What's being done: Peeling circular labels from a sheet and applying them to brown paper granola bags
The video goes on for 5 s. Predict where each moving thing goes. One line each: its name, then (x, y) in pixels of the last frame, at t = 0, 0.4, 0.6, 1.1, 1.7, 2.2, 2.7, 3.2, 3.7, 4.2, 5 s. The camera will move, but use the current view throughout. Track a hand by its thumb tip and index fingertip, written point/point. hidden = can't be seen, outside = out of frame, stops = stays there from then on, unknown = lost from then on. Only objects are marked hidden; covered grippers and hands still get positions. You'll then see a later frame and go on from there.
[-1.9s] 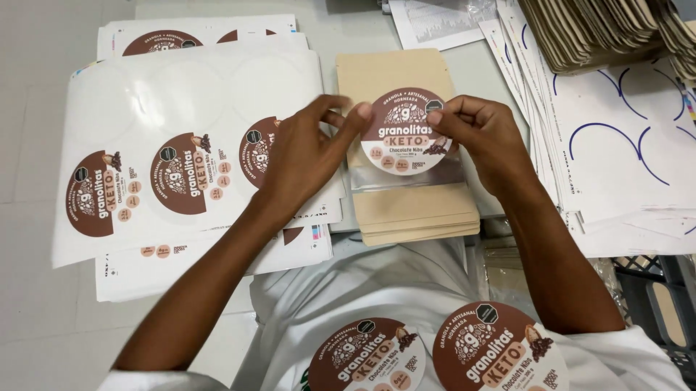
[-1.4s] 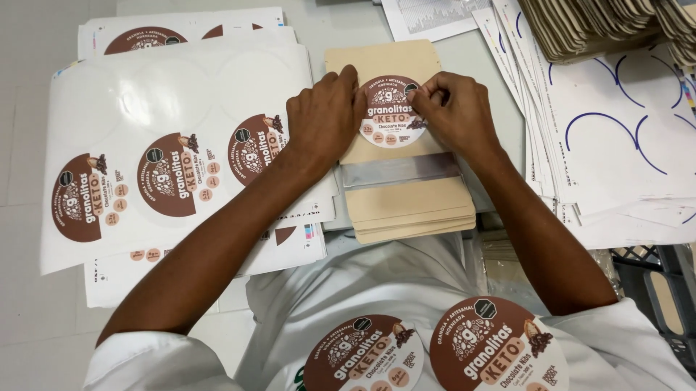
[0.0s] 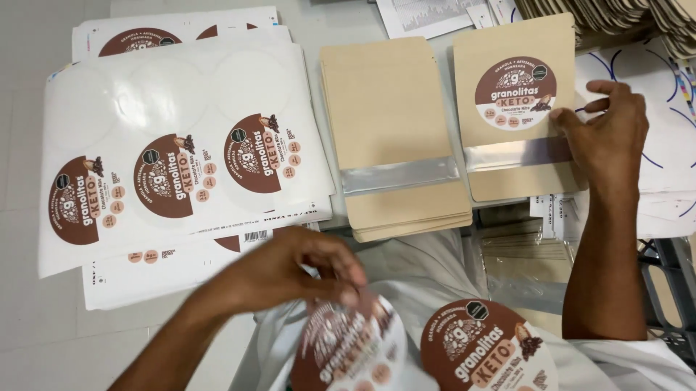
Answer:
round brown and white granola label: (515, 93) (516, 92) (516, 92) (516, 92) (516, 92) (504, 102) (466, 79) (495, 111) (491, 107) stops
round brown and white granola label: (350, 343) (330, 187) (380, 148) (391, 115) (383, 119) (385, 119) hidden hidden hidden hidden hidden
round brown and white granola label: (487, 350) (487, 350) (487, 350) (487, 350) (487, 350) (487, 350) (487, 350) (504, 333) (391, 136) (387, 105) (378, 110)
brown paper bag with window: (518, 109) (518, 109) (518, 109) (518, 109) (518, 109) (506, 118) (471, 103) (500, 128) stops
brown paper bag with window: (391, 130) (391, 130) (391, 130) (391, 130) (391, 130) (391, 130) (370, 146) hidden hidden hidden hidden
left hand: (352, 301)/(360, 288) (323, 144)/(326, 134) (385, 128)/(383, 60) (359, 95)/(349, 109) (350, 83)/(334, 65) (351, 83)/(339, 52) (396, 52)/outside (503, 273)/(505, 275) (408, 119)/(388, 26) (356, 86)/(338, 105) (343, 78)/(326, 48)
right hand: (558, 112)/(591, 86) (463, 111)/(457, 108) (403, 132)/(407, 140) (424, 106)/(426, 115) (369, 148)/(355, 109) (512, 111)/(563, 78) (514, 91)/(523, 69) (526, 121)/(562, 89) (421, 127)/(424, 138) (408, 98)/(418, 112) (361, 188)/(350, 135)

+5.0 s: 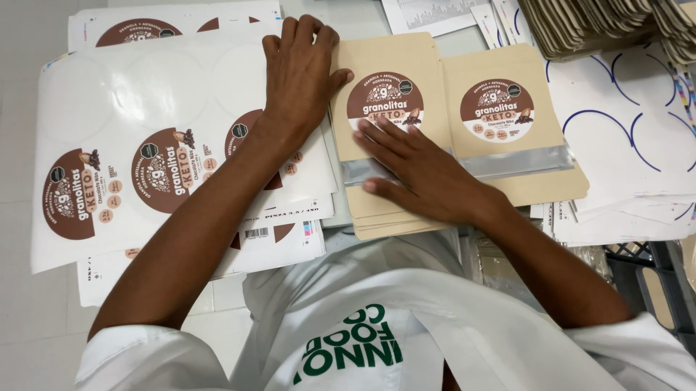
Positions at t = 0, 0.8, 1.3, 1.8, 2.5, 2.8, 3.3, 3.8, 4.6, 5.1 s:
round brown and white granola label: (385, 108) (502, 115) (492, 118) stops
round brown and white granola label: (254, 149) (262, 140) (245, 114) (285, 110) (291, 92) (485, 347) stops
round brown and white granola label: (171, 169) (187, 165) (178, 138) (199, 141) (289, 173) (325, 145) (328, 138) (291, 99) (373, 355) (373, 355)
round brown and white granola label: (83, 193) (67, 189) (58, 168) (87, 160) (202, 201) (239, 181) (246, 184) (273, 184) (334, 151) (249, 26)
brown paper bag with window: (395, 124) (509, 131) (502, 134) stops
glossy white label backing sheet: (174, 143) (177, 137) (167, 111) (194, 100) (310, 114) (301, 122) (312, 109) (345, 107) (352, 94) (406, 13)
left hand: (347, 74)/(332, 44) (272, 70)/(240, 26) (250, 41)/outside unknown
right hand: (367, 186)/(355, 132) (550, 129)/(563, 112) (414, 112)/(418, 83) (347, 134)/(341, 133) (421, 131)/(408, 134) (460, 114)/(452, 111) (364, 157)/(361, 147) (408, 148)/(402, 134) (365, 158)/(377, 116) (439, 11)/outside

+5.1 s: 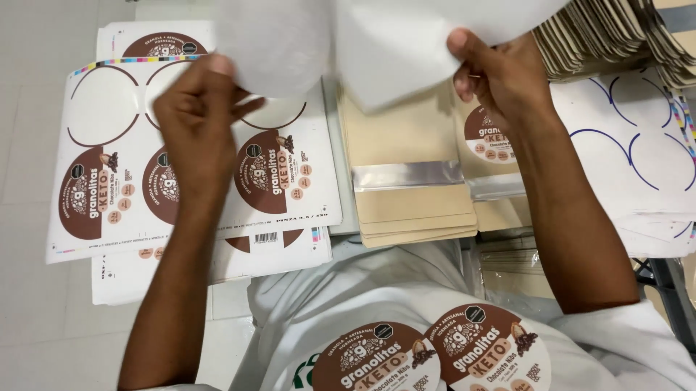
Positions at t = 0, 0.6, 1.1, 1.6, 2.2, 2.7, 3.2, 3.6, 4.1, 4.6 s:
round brown and white granola label: (376, 359) (376, 359) (376, 359) (376, 359) (376, 359) (378, 358) (408, 182) (404, 126) (401, 127) (307, 90)
round brown and white granola label: (274, 46) (324, 81) (411, 125) (400, 121) (401, 119) (244, 122) stops
brown paper bag with window: (402, 139) (402, 139) (402, 139) (402, 139) (404, 133) (246, 138) stops
brown paper bag with window: hidden hidden hidden hidden hidden (407, 141) (407, 141) (407, 141) (407, 141) (326, 125)
left hand: (224, 64)/(244, 86) (290, 106)/(282, 81) (375, 107)/(359, 109) (363, 106)/(355, 112) (364, 66)/(352, 53) (237, 158)/(253, 120) (349, 158)/(373, 205) (370, 111)/(356, 131) (362, 94)/(345, 78) (218, 9)/(212, 29)
right hand: (446, 35)/(463, 25) (429, 5)/(405, 35) (436, 110)/(438, 119) (423, 107)/(433, 117) (383, 228)/(365, 203) (384, 325)/(395, 323) (447, 148)/(449, 161) (429, 99)/(435, 114) (380, 170)/(367, 134) (471, 287)/(493, 308)

